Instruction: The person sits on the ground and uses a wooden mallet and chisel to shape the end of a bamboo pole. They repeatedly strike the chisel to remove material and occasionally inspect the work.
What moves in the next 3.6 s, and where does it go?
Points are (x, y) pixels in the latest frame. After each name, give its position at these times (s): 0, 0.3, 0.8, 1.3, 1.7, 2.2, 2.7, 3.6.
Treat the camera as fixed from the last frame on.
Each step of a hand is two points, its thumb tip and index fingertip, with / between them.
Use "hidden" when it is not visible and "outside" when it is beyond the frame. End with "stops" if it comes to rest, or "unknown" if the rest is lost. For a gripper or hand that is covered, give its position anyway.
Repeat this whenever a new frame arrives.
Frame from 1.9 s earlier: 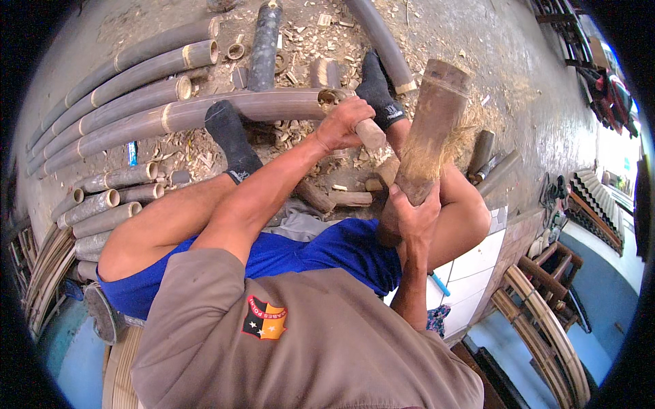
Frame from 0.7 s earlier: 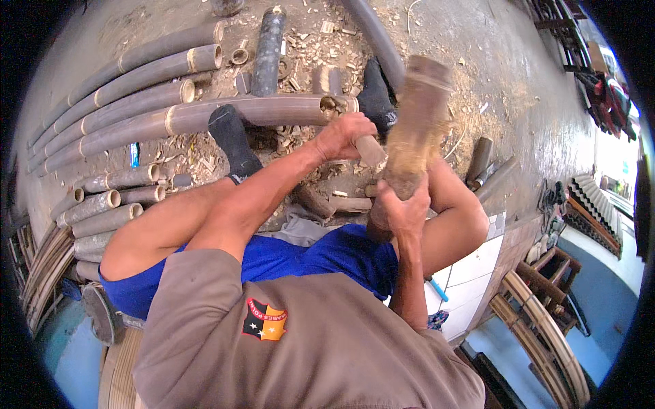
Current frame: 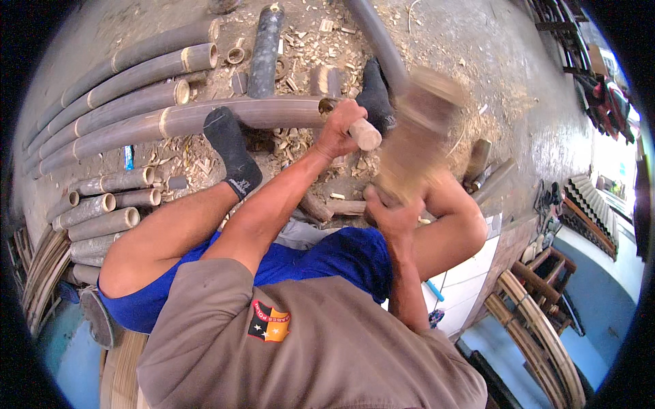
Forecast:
thick frayed wooden mallet: (414, 148) (410, 128) (446, 135) (414, 157) (411, 157) (403, 156) (408, 169) (418, 172)
wooden-handled chisel: (357, 128) (356, 113) (366, 115) (300, 25) (310, 27) (310, 27) hidden hidden
short dark bamboo tube: (378, 39) (378, 39) (378, 39) (378, 39) (379, 21) (381, 5) outside (507, 152)
left hand: (368, 133)/(365, 117) (370, 124)/(362, 106) (376, 123)/(371, 105) (312, 31)/(292, 32) (398, 63)/(377, 33) (367, 11)/(360, 19) outside (422, 37)/outside
right hand: (373, 186)/(411, 164) (377, 168)/(411, 147) (389, 180)/(420, 157) (402, 176)/(402, 167) (399, 174)/(395, 167) (397, 169)/(390, 157) (402, 181)/(395, 166) (412, 184)/(410, 167)

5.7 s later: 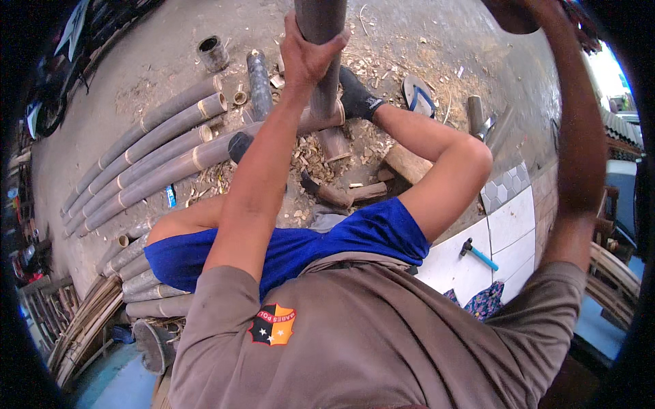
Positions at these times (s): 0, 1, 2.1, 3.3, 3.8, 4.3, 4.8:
short dark bamboo tube: (322, 36) (369, 88) (343, 59) (361, 75) (402, 50) (337, 79) (328, 47)
left hand: (347, 34)/(304, 11) (378, 113)/(345, 71) (376, 78)/(332, 48) (387, 101)/(345, 57) (436, 67)/(396, 25) (318, 128)/(296, 108) (307, 136)/(300, 110)
right hand: outside (406, 81)/(408, 72) outside (546, 81)/outside (463, 48)/(448, 23) (337, 93)/(343, 98) (327, 59)/(343, 61)

